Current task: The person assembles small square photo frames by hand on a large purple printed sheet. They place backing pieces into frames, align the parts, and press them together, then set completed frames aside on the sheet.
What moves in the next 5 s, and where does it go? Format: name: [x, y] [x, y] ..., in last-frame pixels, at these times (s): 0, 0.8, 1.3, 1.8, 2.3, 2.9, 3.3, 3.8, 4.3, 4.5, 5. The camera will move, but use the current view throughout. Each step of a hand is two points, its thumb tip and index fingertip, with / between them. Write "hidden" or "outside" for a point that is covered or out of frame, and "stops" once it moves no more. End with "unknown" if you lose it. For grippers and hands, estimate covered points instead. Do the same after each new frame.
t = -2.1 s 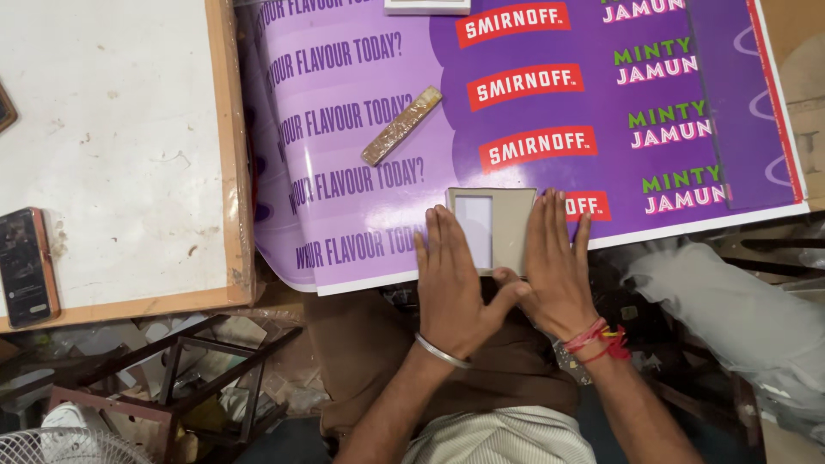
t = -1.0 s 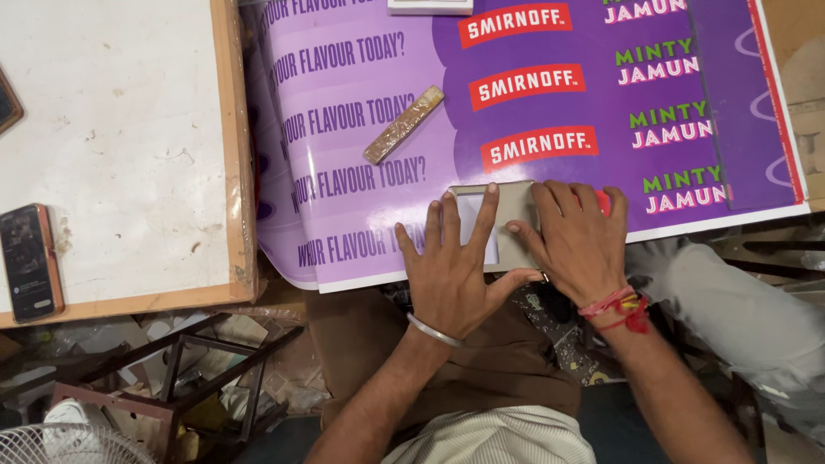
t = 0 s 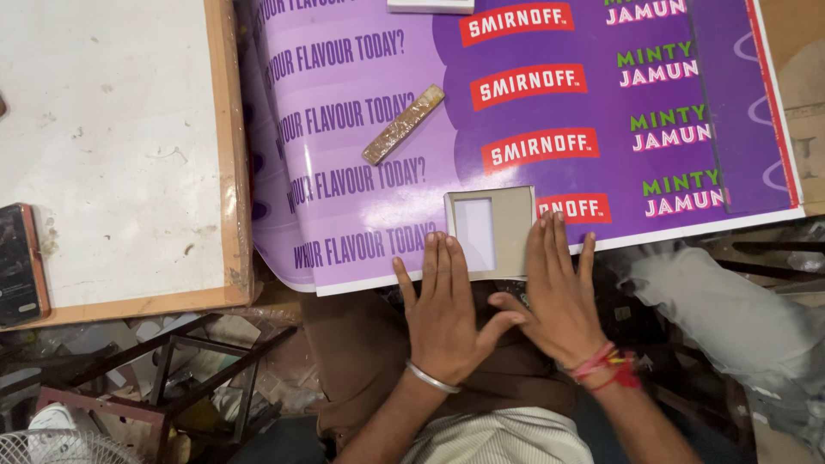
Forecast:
small square white and grey cardboard frame: [491, 233] [488, 227] [489, 226] [483, 225] [488, 238] [488, 245] [488, 245] [488, 242] [486, 227] [489, 183] [508, 164]
left hand: [518, 313]/[443, 240] [451, 228]/[429, 180] [450, 192]/[445, 184] [451, 183]/[437, 174] [448, 272]/[437, 266] [452, 227]/[428, 236] [466, 265]/[441, 278] [458, 241]/[424, 250] [485, 314]/[448, 269] [484, 268]/[436, 224] [465, 191]/[451, 198]
right hand: [488, 299]/[544, 220] [530, 230]/[545, 159] [523, 199]/[518, 179] [519, 190]/[520, 177] [523, 189]/[511, 184] [495, 210]/[491, 194] [496, 207]/[489, 195] [498, 204]/[493, 193] [512, 195]/[515, 189] [534, 210]/[542, 205] [497, 162]/[513, 104]

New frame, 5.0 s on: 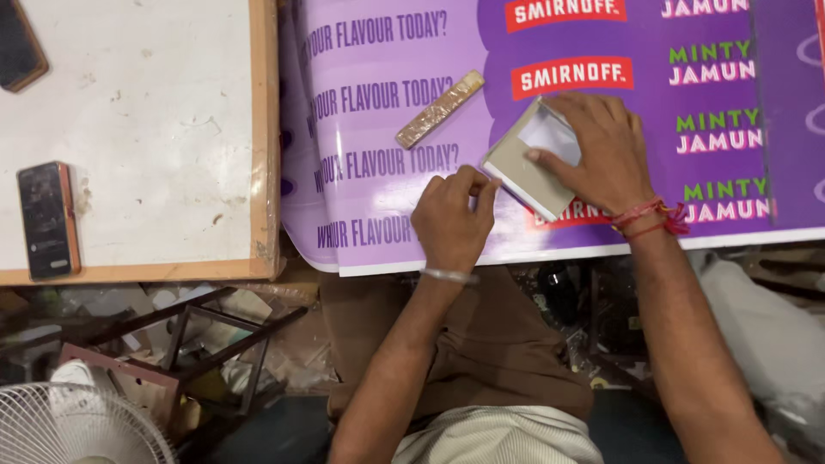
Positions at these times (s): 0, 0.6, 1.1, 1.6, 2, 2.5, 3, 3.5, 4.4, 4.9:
small square white and grey cardboard frame: [543, 159] [537, 172] [532, 182] [556, 214] [559, 217] [553, 217] [542, 224] [537, 218] [537, 228] [533, 233]
left hand: [496, 183]/[480, 189] [488, 171]/[478, 178] [490, 182]/[468, 143] [567, 241]/[521, 143] [562, 235]/[502, 134] [541, 208]/[499, 129] [504, 245]/[488, 249] [524, 295]/[500, 244] [507, 218]/[488, 215] [503, 307]/[495, 271]
right hand: [531, 156]/[554, 97] [518, 183]/[547, 124] [515, 194]/[531, 133] [586, 209]/[630, 150] [598, 212]/[627, 141] [601, 214]/[634, 152] [570, 249]/[584, 222] [542, 269]/[593, 224] [528, 267]/[530, 228] [526, 270]/[529, 234]

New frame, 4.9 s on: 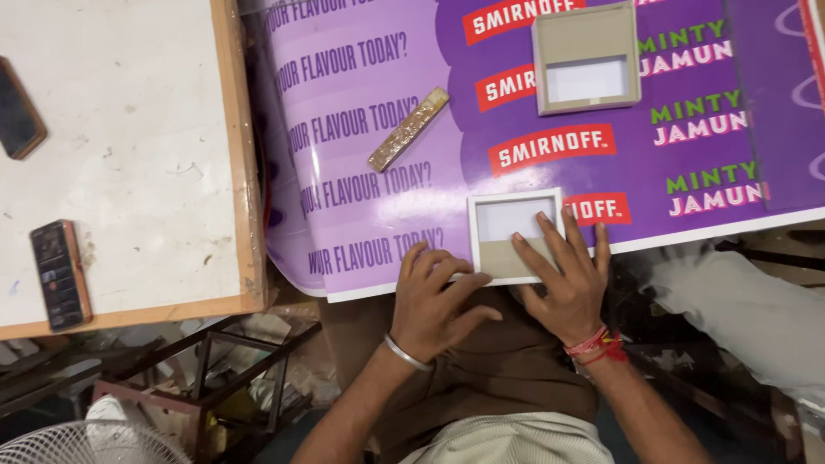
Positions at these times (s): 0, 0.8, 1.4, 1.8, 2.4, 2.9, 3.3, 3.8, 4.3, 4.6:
small square white and grey cardboard frame: [518, 237] [516, 246] [491, 46] hidden hidden hidden hidden hidden hidden hidden
small square white and grey cardboard frame: [586, 58] [586, 58] [586, 58] [569, 86] [509, 232] [541, 231] [545, 234] [540, 229] stops
left hand: [493, 315]/[481, 280] [500, 298]/[516, 198] [513, 190]/[508, 75] [516, 266]/[481, 186] [490, 248]/[438, 190] [551, 307]/[486, 216] [533, 257]/[486, 184] [504, 206]/[483, 218] [507, 254]/[485, 270] [497, 207]/[485, 218]
right hand: [519, 273]/[516, 237] [543, 285]/[556, 209] [609, 201]/[641, 155] [551, 142]/[548, 85] [558, 269]/[520, 253] [579, 276]/[594, 214] [553, 255]/[591, 198] [516, 247]/[579, 189] [521, 246]/[577, 193] [521, 243]/[574, 190]

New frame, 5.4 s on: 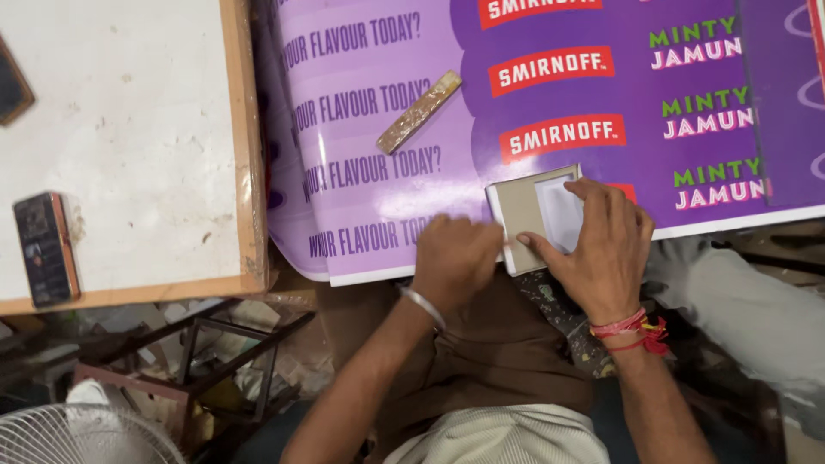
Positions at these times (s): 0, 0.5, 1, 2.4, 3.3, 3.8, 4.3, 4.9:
small square white and grey cardboard frame: [539, 220] [536, 220] [530, 221] [547, 208] [545, 214] [543, 214] [541, 213] [495, 206]
left hand: [510, 243]/[491, 248] [513, 255]/[490, 206] [508, 229]/[476, 166] [482, 191]/[476, 181] [511, 188]/[499, 185] [523, 163]/[504, 160] [526, 163]/[534, 119] [472, 264]/[453, 235]
right hand: [523, 240]/[574, 189] [527, 242]/[559, 179] [529, 221]/[566, 153] [569, 244]/[548, 230] [572, 252]/[537, 241] [570, 248]/[535, 240] [568, 246]/[537, 238] [559, 230]/[557, 181]

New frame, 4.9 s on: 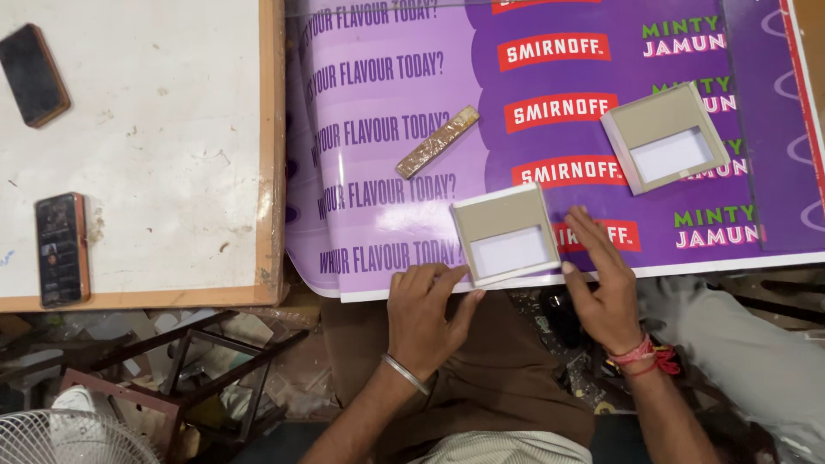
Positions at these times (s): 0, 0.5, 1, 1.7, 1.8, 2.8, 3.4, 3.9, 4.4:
small square white and grey cardboard frame: [505, 235] [495, 230] [498, 230] [497, 242] [496, 242] [491, 250] outside stops
small square white and grey cardboard frame: [664, 137] [664, 137] [664, 137] [664, 137] [664, 137] [664, 137] [664, 137] [520, 246] [522, 248]
left hand: [479, 289]/[461, 260] [528, 261]/[448, 208] [546, 282]/[478, 200] [469, 261]/[461, 266] [478, 259]/[465, 261] [498, 309]/[476, 217] [565, 208]/[527, 112] [517, 308]/[461, 229] [551, 328]/[492, 227]
right hand: [563, 261]/[563, 215] [513, 254]/[533, 177] [500, 258]/[514, 192] [493, 287]/[541, 208] [494, 285]/[542, 207] [496, 276]/[517, 214] [721, 132]/[794, 106] [531, 233]/[541, 173] [519, 297]/[555, 228]

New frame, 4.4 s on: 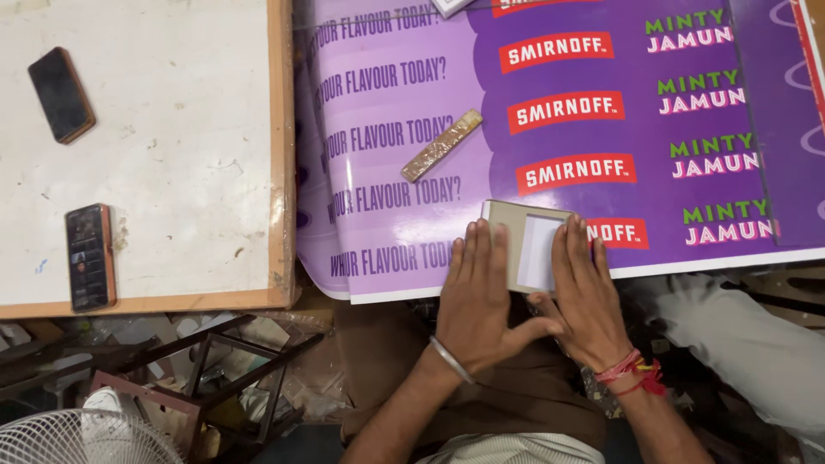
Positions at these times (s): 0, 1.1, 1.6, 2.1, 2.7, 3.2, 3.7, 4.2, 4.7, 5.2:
left hand: [559, 328]/[498, 228] [486, 213]/[466, 211] [492, 230]/[469, 232] [490, 276]/[469, 272] [494, 251]/[481, 208] [495, 252]/[486, 218] [491, 256]/[482, 227] [487, 256]/[479, 232] [503, 272]/[466, 221] [534, 279]/[476, 203]
right hand: [527, 296]/[562, 227] [507, 301]/[546, 225] [506, 299]/[557, 220] [509, 292]/[559, 219] [516, 288]/[539, 227] [575, 264]/[582, 260] [565, 238]/[575, 231] [576, 250]/[572, 232] [565, 283]/[612, 236] [538, 262]/[578, 202]

